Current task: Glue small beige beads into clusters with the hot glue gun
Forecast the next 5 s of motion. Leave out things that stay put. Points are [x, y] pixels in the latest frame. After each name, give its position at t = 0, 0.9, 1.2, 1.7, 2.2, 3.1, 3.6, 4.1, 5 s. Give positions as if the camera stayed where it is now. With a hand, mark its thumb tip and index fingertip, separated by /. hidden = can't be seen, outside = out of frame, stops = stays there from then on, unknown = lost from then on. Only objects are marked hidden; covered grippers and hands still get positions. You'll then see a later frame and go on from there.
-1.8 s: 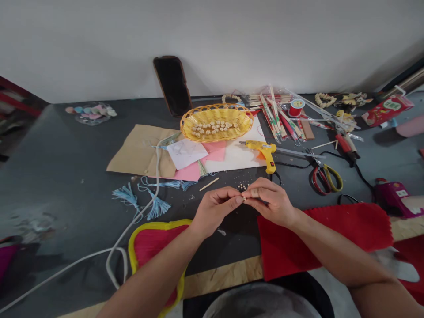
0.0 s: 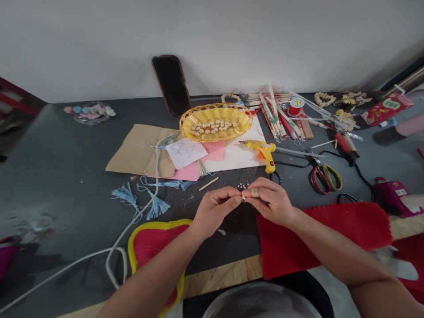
yellow hot glue gun: [262, 151] [263, 151] [263, 150] [264, 150] [265, 153] [274, 171] [265, 180] stops
beige bead cluster: [243, 197] [234, 195] [233, 192] [232, 190] [231, 190] [222, 183] [226, 186] stops
left hand: [242, 198]/[245, 199] [234, 196]/[235, 196] [233, 194]/[234, 195] [231, 191]/[232, 192] [231, 192]/[232, 192] [221, 184]/[222, 185] [225, 187]/[226, 187] stops
right hand: [247, 199]/[242, 197] [270, 164]/[274, 157] [268, 165]/[272, 156] [266, 167]/[271, 157] [272, 165]/[275, 156] [284, 180]/[271, 182] [276, 184]/[260, 175] stops

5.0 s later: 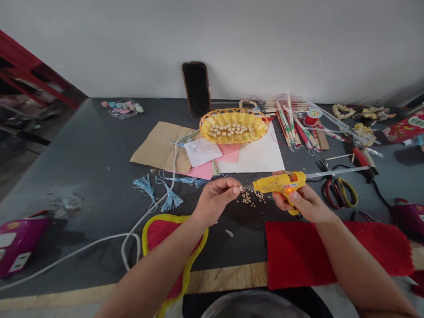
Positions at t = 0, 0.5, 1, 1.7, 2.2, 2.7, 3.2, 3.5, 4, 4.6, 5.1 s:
yellow hot glue gun: [282, 185] [283, 185] [283, 185] [283, 185] [284, 183] [272, 158] stops
beige bead cluster: [241, 188] [242, 188] [241, 189] [241, 187] [240, 185] [237, 182] [240, 183] [240, 184] [248, 194] [251, 198] [253, 199]
left hand: [240, 189]/[240, 189] [240, 189]/[241, 191] [240, 190]/[241, 191] [240, 189]/[240, 190] [240, 186]/[239, 187] [237, 183]/[237, 184] [240, 184]/[239, 185] [240, 184]/[239, 185] [248, 194]/[248, 196] [252, 199]/[251, 201] [253, 200]/[252, 204]
right hand: [291, 192]/[272, 181] [291, 192]/[274, 181] [291, 192]/[275, 182] [290, 192]/[275, 180] [293, 188]/[277, 185] [278, 164]/[276, 155] [269, 193]/[262, 193] [254, 190]/[253, 192] [261, 192]/[259, 193] [255, 200]/[251, 199] [257, 202]/[254, 201]

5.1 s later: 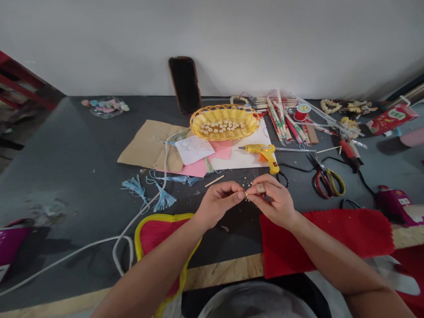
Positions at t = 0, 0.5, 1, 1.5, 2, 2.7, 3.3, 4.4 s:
left hand: [246, 194]/[245, 198] [246, 195]/[245, 200] [247, 197]/[245, 202] [248, 196]/[246, 201] [250, 200]/[246, 206] [250, 199]/[246, 207] [247, 196]/[247, 204] [248, 197]/[247, 200]

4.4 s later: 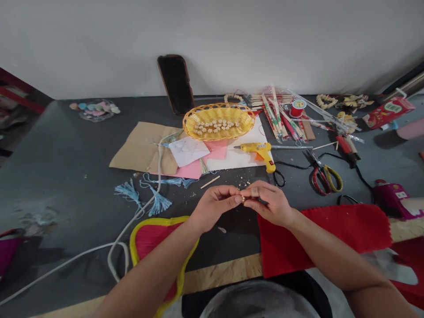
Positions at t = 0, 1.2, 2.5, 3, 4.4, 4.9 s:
beige bead cluster: [242, 198] [240, 194] [220, 177] [221, 177] [227, 180] [229, 182]
left hand: [243, 198]/[243, 201] [240, 194]/[240, 195] [221, 178]/[218, 183] [223, 181]/[219, 183] [227, 182]/[226, 183] [228, 184]/[228, 184]
right hand: [246, 202]/[241, 196] [258, 186]/[258, 192] [292, 215]/[292, 215] [269, 161]/[274, 158] [261, 199]/[259, 202] [262, 163]/[270, 154]

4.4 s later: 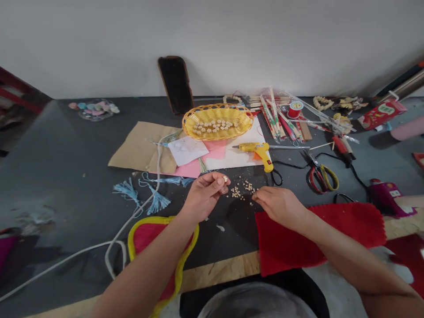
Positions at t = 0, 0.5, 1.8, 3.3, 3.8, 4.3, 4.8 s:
yellow hot glue gun: [258, 151] [259, 152] [260, 178] [261, 180] [260, 181] [268, 167] [258, 149]
beige bead cluster: [225, 178] [227, 180] [225, 177] [224, 177] [224, 177] [219, 172] [224, 177]
left hand: [226, 180]/[225, 181] [227, 182]/[227, 183] [223, 177]/[223, 180] [223, 177]/[223, 180] [222, 177]/[223, 180] [219, 173]/[219, 177] [224, 179]/[223, 182]
right hand: [259, 198]/[257, 201] [260, 162]/[268, 154] [269, 196]/[258, 199] [268, 199]/[262, 204] [268, 199]/[262, 206] [279, 173]/[272, 174] [270, 153]/[269, 150]

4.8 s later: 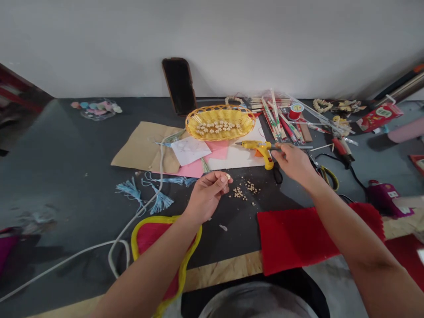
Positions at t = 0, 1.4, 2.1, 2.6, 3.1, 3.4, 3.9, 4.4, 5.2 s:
beige bead cluster: [229, 177] [246, 193] [247, 194] [247, 196] stops
left hand: [229, 178]/[227, 182] [247, 193]/[246, 195] [247, 194]/[246, 196] [248, 196]/[247, 199] [248, 197]/[247, 201] [250, 198]/[247, 200] [250, 198]/[247, 203] [251, 199]/[248, 204] [250, 197]/[247, 200]
right hand: [272, 154]/[271, 151] [252, 197]/[251, 200] [252, 198]/[252, 197] [252, 199]/[252, 201] [251, 203]/[250, 194] [251, 202]/[248, 197] [250, 203]/[248, 196] [252, 200]/[248, 198] [253, 199]/[250, 198]

